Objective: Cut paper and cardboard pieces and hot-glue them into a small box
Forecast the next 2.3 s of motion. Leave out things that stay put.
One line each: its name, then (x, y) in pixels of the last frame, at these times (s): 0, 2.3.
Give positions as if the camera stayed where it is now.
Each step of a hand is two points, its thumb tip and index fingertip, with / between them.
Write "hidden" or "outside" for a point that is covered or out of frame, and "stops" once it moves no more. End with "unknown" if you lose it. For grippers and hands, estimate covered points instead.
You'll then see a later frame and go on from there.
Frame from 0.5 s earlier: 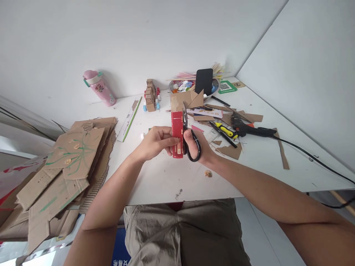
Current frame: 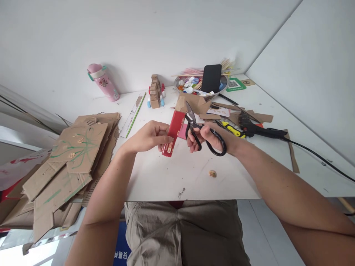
black-handled scissors: (199, 129) (215, 133)
red printed card strip: (173, 133) (180, 140)
L-shaped brown cardboard piece: (191, 104) (202, 115)
right hand: (207, 130)/(194, 143) (195, 136)/(210, 140)

